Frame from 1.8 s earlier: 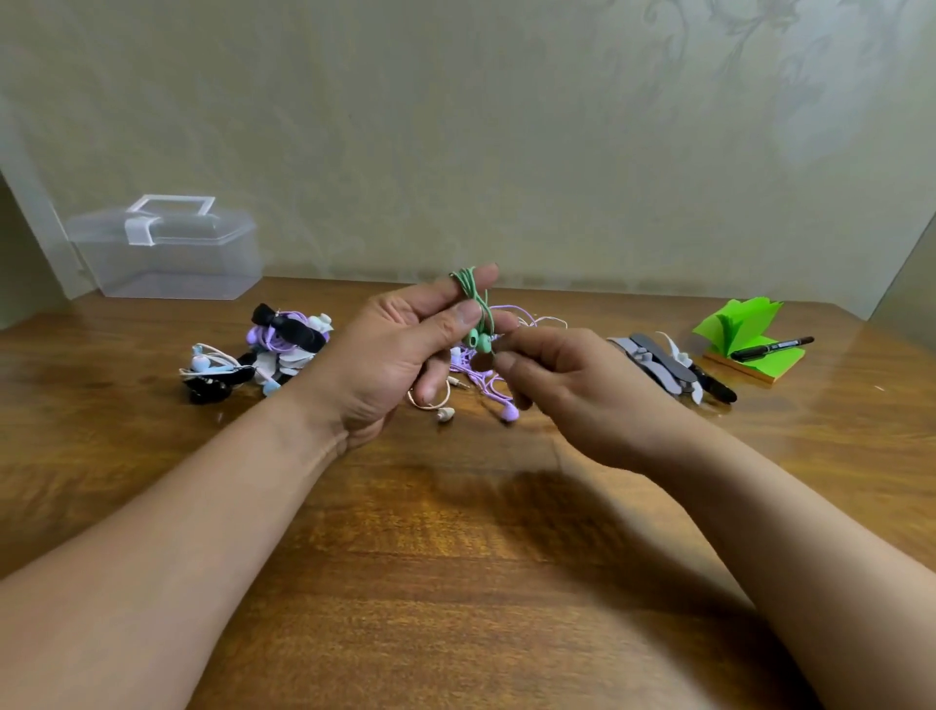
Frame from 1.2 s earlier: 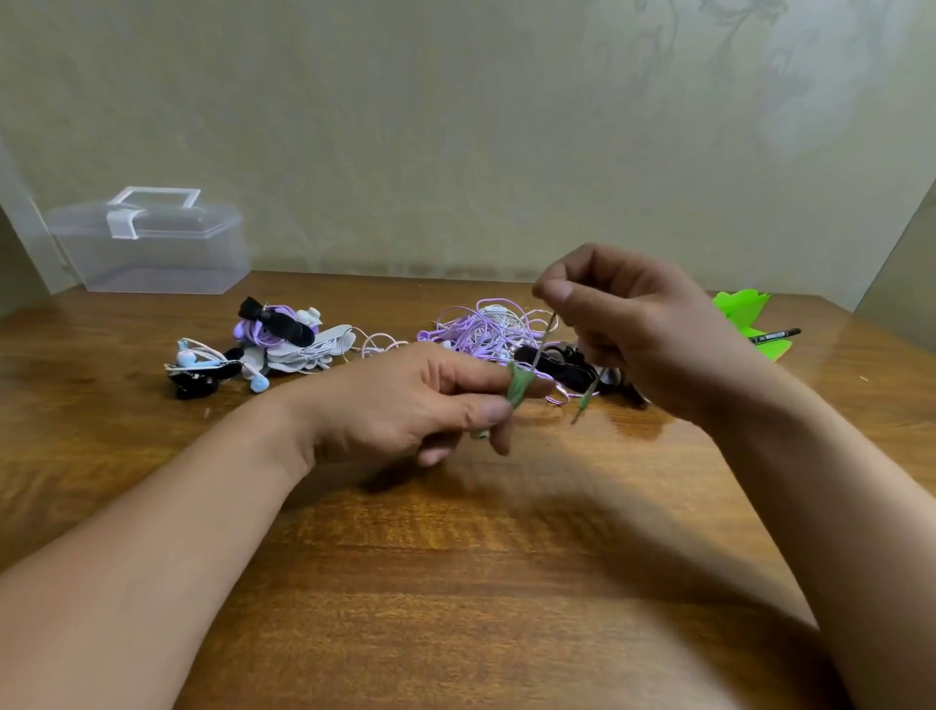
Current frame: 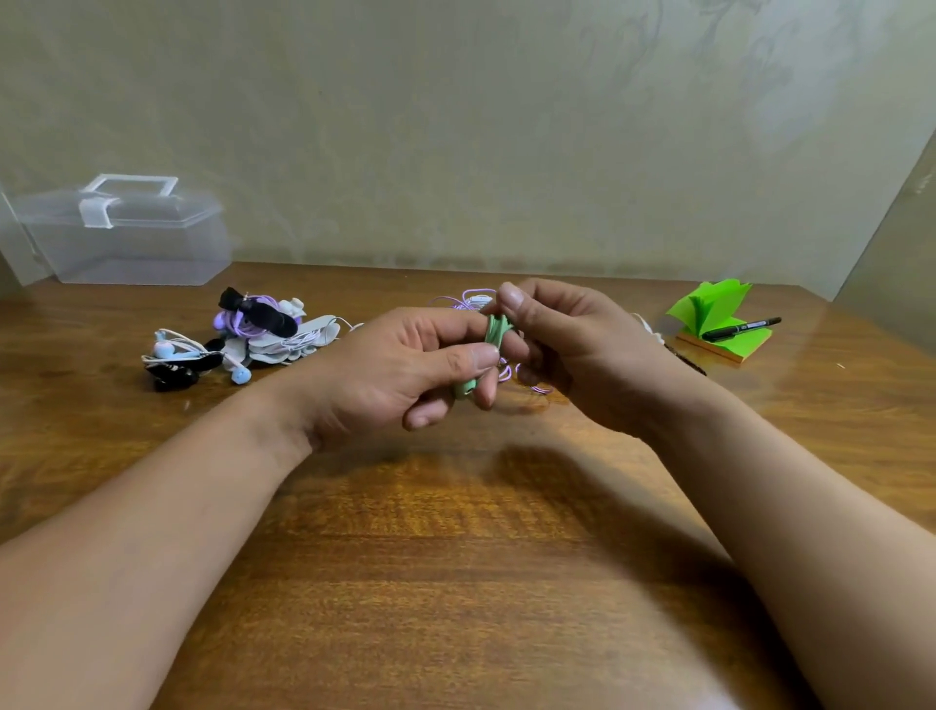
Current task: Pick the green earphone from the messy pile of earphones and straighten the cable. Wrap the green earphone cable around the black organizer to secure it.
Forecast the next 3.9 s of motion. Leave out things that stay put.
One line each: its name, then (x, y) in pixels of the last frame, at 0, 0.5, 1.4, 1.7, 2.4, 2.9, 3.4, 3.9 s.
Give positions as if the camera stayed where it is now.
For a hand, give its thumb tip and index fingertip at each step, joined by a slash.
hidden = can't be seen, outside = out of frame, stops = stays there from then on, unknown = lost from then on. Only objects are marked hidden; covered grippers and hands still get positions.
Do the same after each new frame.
green earphones: (494, 340) (475, 344) (438, 319) (468, 320) (484, 329) (495, 328) (474, 285) (481, 303)
black cable organizer: hidden hidden hidden hidden hidden hidden (520, 347) (545, 280)
left hand: (492, 351)/(517, 358) (465, 316)/(471, 352) (423, 292)/(407, 317) (453, 301)/(456, 341) (475, 303)/(473, 352) (485, 285)/(474, 333) (451, 255)/(450, 298) (459, 277)/(470, 313)
right hand: (504, 297)/(501, 330) (492, 307)/(494, 345) (527, 285)/(511, 312) (466, 328)/(455, 347) (490, 328)/(511, 351) (543, 294)/(536, 317) (527, 356)/(528, 336) (522, 297)/(542, 279)

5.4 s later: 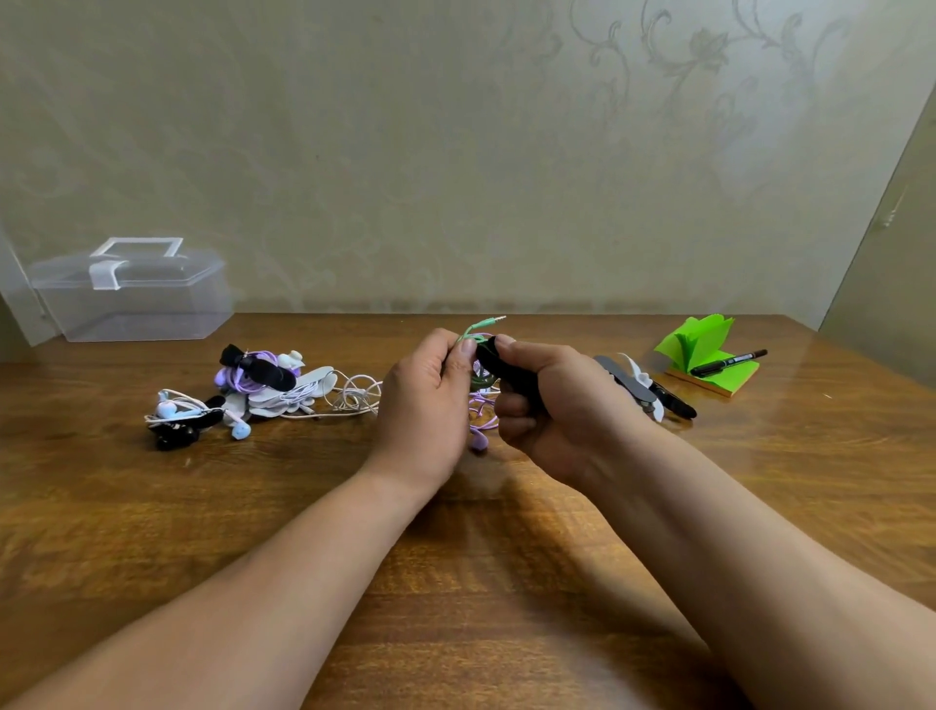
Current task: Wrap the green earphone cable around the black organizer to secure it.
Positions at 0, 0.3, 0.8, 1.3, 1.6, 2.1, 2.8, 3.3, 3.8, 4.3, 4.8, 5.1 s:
green earphones: (480, 359) (473, 340) (487, 364) (514, 377) (471, 376) (478, 399) (486, 392) (483, 377) (481, 389) (494, 392) (499, 376) (494, 383)
black cable organizer: (509, 370) (494, 349) (528, 372) (527, 380) (479, 339) (467, 356) (486, 353) (495, 346) (497, 363) (513, 378) (515, 359) (493, 359)
left hand: (469, 337)/(479, 365) (465, 331)/(481, 354) (479, 345)/(483, 365) (506, 361)/(514, 369) (468, 347)/(489, 360) (479, 363)/(506, 371) (464, 360)/(487, 368) (480, 346)/(497, 359) (474, 355)/(494, 370) (490, 358)/(502, 372) (486, 346)/(519, 351) (485, 343)/(507, 348)
right hand: (492, 347)/(482, 347) (494, 335)/(494, 352) (509, 337)/(509, 356) (534, 364)/(515, 373) (502, 367)/(486, 335) (478, 363)/(464, 348) (480, 345)/(478, 351) (495, 342)/(478, 341) (483, 352)/(468, 361) (495, 356)/(484, 378) (509, 337)/(491, 358) (493, 344)/(506, 364)

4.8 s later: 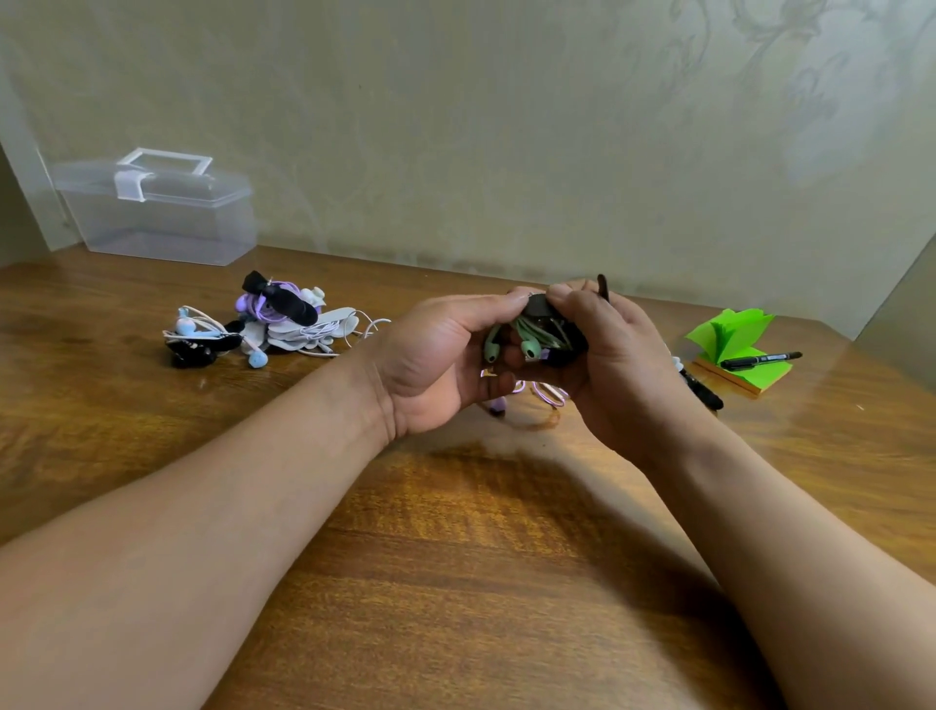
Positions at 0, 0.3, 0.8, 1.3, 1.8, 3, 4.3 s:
green earphones: (532, 335) (526, 342) (501, 372) (523, 340) (528, 367) (521, 340) (521, 323)
black cable organizer: (553, 319) (529, 317) (510, 348) (546, 326) (544, 335) (517, 312) (536, 323)
left hand: (524, 302)/(556, 313) (523, 299)/(543, 309) (519, 321)/(527, 337) (523, 300)/(545, 322) (523, 321)/(510, 351) (506, 305)/(497, 326) (512, 291)/(517, 314)
right hand: (549, 296)/(529, 314) (532, 300)/(543, 323) (515, 331)/(525, 342) (539, 305)/(522, 319) (530, 316)/(559, 335) (534, 307)/(533, 295) (548, 301)/(543, 305)

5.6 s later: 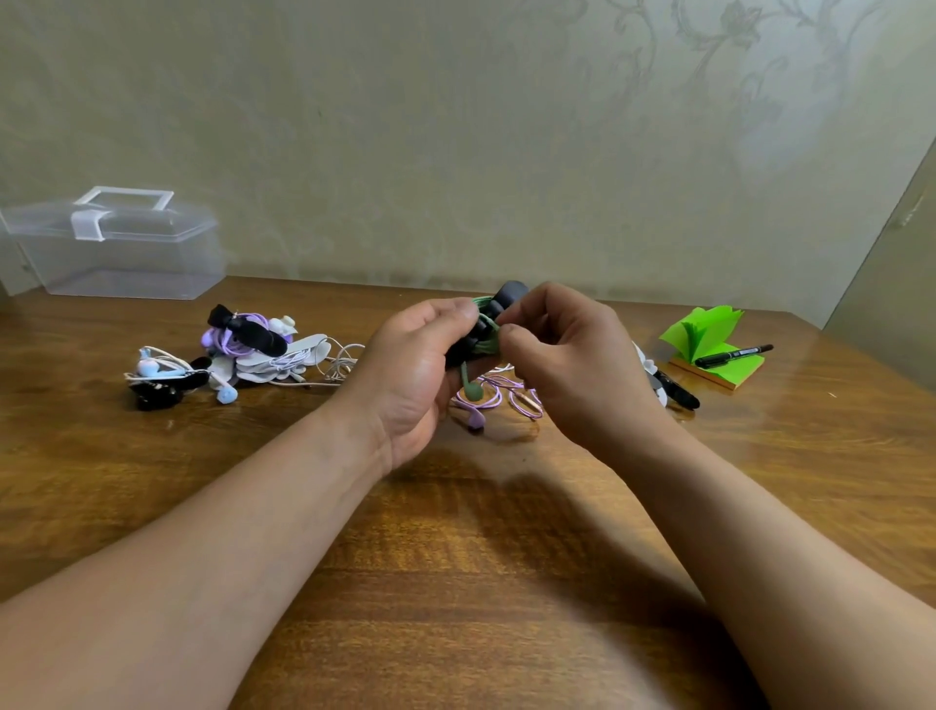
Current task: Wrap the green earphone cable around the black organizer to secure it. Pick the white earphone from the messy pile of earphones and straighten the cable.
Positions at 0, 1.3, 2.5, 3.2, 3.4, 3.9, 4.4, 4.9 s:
green earphones: (483, 334) (458, 335) (268, 316) hidden hidden hidden hidden (287, 361)
black cable organizer: (486, 322) (488, 328) (284, 317) (257, 329) stops
loose white earphones: (342, 362) (342, 362) (342, 362) (390, 394) (403, 372) (416, 320) (531, 290) (602, 277)
left hand: (470, 310)/(485, 313) (472, 336)/(487, 311) (287, 312)/(273, 286) (357, 362)/(381, 353) (384, 328)/(391, 348) (406, 288)/(426, 291) (363, 365)/(405, 326) (376, 378)/(398, 319)
right hand: (510, 332)/(504, 332) (485, 353)/(505, 344) (472, 344)/(468, 350) (505, 320)/(500, 332) (513, 318)/(507, 335) (421, 375)/(417, 332) (511, 298)/(509, 304) (597, 289)/(597, 307)

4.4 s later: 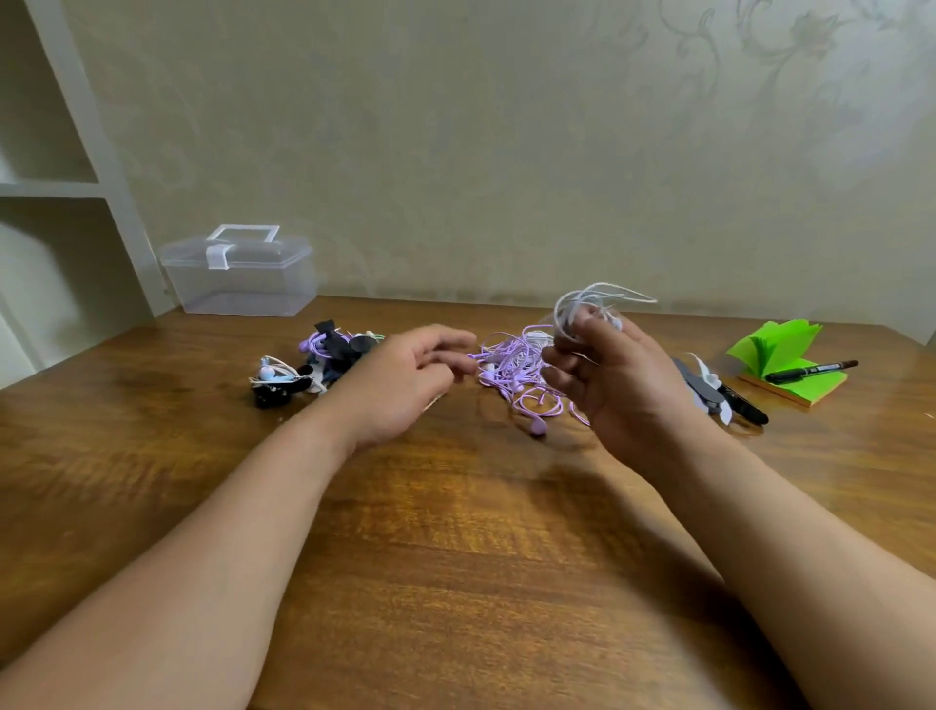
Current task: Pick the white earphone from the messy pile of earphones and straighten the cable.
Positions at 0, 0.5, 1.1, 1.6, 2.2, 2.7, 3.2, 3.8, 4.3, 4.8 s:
loose white earphones: (588, 310) (653, 299) (617, 327) (606, 332) (696, 308) (637, 307) (527, 377) (540, 362) (608, 341) (590, 342)
white earphones bundled in white organizer: (374, 362) (374, 362) (374, 362) (430, 406) (356, 320) (406, 351) (469, 376) (468, 391) (448, 375) (362, 393)
left hand: (437, 375)/(474, 341) (448, 386)/(467, 335) (421, 331)/(449, 355) (448, 429)/(463, 388) (377, 305)/(384, 309) (416, 320)/(437, 331) (483, 345)/(501, 359) (487, 352)/(502, 373) (462, 342)/(474, 359) (468, 365)/(473, 311)
right hand: (570, 315)/(568, 321) (653, 307)/(652, 324) (618, 286)/(601, 318) (606, 293)/(592, 326) (711, 288)/(704, 310) (634, 302)/(620, 310) (501, 377)/(489, 356) (524, 377)/(542, 395) (568, 347)/(588, 360) (541, 336)/(563, 368)

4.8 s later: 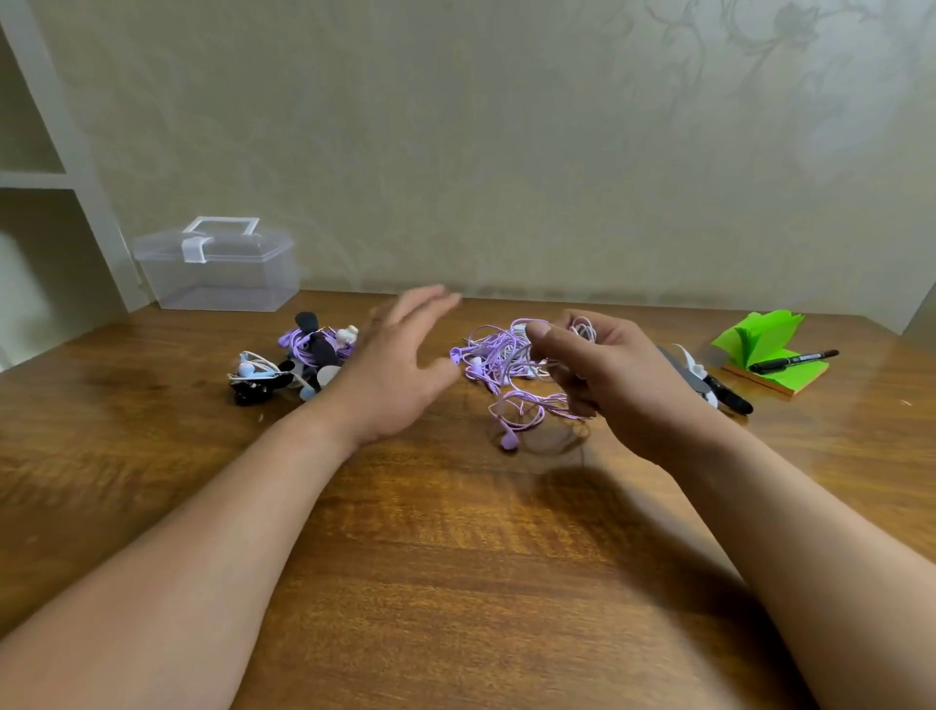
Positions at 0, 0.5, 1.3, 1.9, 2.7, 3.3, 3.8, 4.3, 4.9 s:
loose white earphones: (579, 331) (594, 364) (570, 426) (592, 453) (609, 463) (603, 452) (550, 373) (540, 352) (621, 372)
left hand: (455, 358)/(460, 302) (459, 306)/(458, 344) (444, 302)/(435, 339) (517, 320)/(543, 322) (518, 325)/(506, 388) (531, 366)/(528, 389) (417, 276)/(389, 305) (450, 295)/(440, 325) (515, 406)/(495, 393)
right hand: (529, 327)/(551, 360) (571, 295)/(545, 380) (533, 344)/(537, 399) (506, 351)/(518, 392) (523, 361)/(534, 363) (537, 358)/(543, 383) (554, 356)/(547, 378) (560, 339)/(562, 372) (600, 306)/(577, 302)

